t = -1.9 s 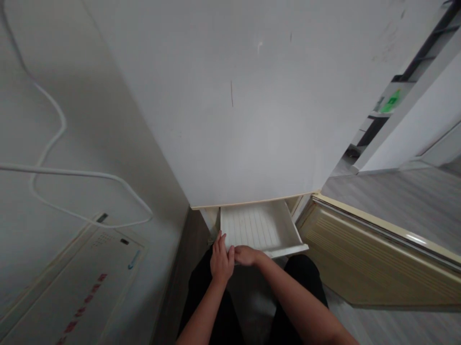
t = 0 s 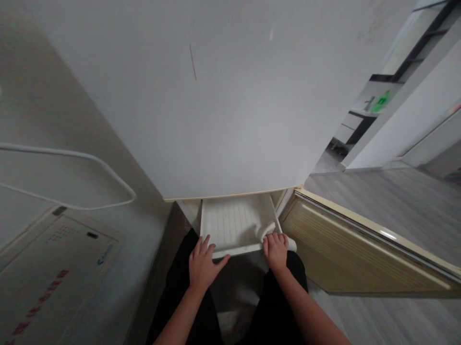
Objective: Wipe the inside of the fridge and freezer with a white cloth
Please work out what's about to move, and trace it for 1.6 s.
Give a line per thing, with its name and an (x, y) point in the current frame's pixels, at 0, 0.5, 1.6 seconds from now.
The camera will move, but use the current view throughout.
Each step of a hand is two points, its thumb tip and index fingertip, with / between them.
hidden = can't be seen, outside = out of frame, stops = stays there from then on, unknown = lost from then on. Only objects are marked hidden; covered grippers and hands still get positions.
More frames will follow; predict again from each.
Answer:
white cloth: (271, 235) (221, 244) (281, 229)
left hand: (226, 255)/(216, 248) (209, 256)/(211, 238) (251, 265)/(255, 250)
right hand: (266, 240)/(265, 242) (212, 261)/(213, 255) (280, 236)/(277, 235)

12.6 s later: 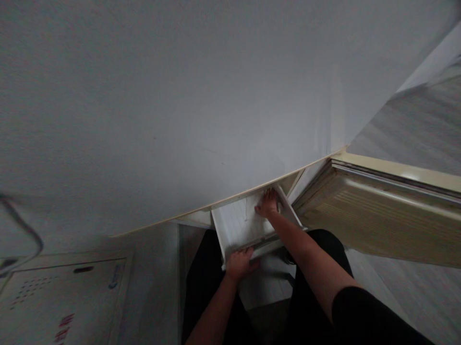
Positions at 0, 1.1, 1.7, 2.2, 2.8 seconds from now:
white cloth: (257, 205) (256, 208) (246, 214) (248, 217) (236, 225)
right hand: (257, 206)/(265, 192) (250, 218)/(259, 203) (252, 232)/(247, 206) (255, 241)/(248, 208) (245, 245)/(233, 223)

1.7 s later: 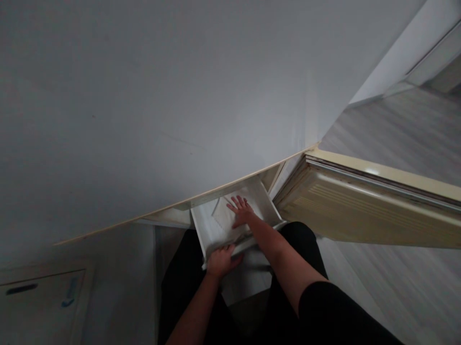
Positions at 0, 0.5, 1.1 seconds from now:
white cloth: (228, 213) (231, 215) (218, 224)
right hand: (234, 230)/(229, 205) (238, 239)/(231, 206) (228, 244)/(215, 223)

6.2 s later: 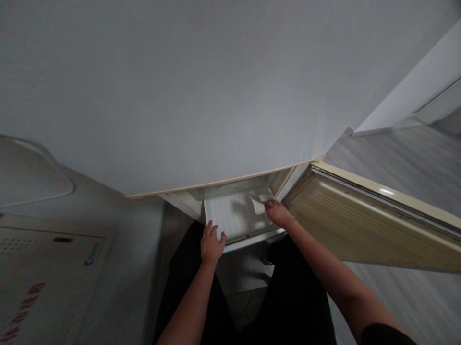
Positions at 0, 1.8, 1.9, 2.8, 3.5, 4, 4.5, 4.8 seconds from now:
white cloth: (261, 204) (233, 241) (234, 240) (250, 236) (229, 247) (273, 225) (259, 234) (253, 213)
white freezer drawer: (241, 215) (242, 215) (243, 214) (243, 218) (244, 217) (241, 218) (241, 215) (239, 205)
left hand: (222, 233)/(219, 227) (210, 231)/(212, 223) (210, 230)/(211, 223) (213, 229)/(214, 227) (207, 229)/(207, 227) (207, 229)/(207, 227) (206, 232)/(207, 230) (219, 237)/(206, 232)
right hand: (270, 213)/(268, 211) (215, 245)/(218, 249) unknown

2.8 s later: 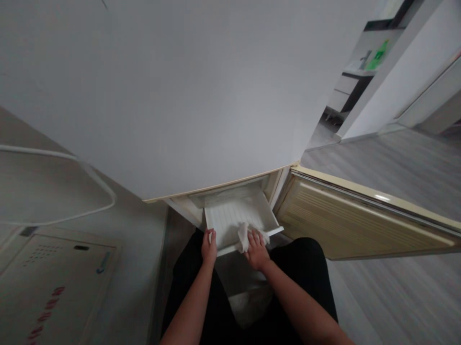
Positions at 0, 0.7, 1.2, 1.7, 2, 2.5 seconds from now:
white cloth: (248, 237) (229, 249) (268, 226) (255, 235) (248, 215) (238, 202)
white freezer drawer: (240, 220) (241, 219) (238, 220) (238, 218) (236, 209) (233, 200)
left hand: (213, 231)/(214, 230) (208, 232)/(208, 230) (208, 232)/(208, 231) (207, 235)/(208, 234) (218, 239)/(207, 235) (222, 238)/(215, 236)
right hand: (244, 252)/(245, 238) (215, 271)/(216, 259) (262, 230)/(270, 223) (246, 237)/(245, 236) (240, 216)/(237, 216) (239, 195)/(236, 201)

